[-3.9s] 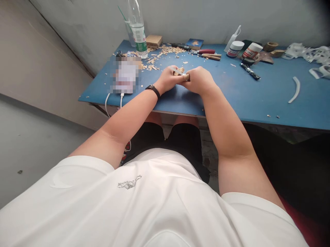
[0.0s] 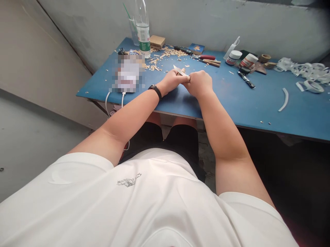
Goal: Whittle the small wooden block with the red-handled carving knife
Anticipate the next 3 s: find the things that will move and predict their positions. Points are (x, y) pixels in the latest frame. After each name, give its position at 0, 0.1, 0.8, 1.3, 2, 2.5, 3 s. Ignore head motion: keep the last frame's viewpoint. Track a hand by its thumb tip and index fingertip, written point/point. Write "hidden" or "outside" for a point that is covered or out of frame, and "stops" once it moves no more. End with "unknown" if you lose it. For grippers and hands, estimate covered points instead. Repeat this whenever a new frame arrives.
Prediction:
small wooden block: hidden (182, 73) (178, 71) (173, 72) (166, 74) stops
red-handled carving knife: (186, 76) (184, 77) (192, 75) (189, 72) (185, 67) (191, 64) hidden
right hand: (182, 81)/(187, 85) (181, 83)/(185, 86) (183, 81)/(190, 77) unknown

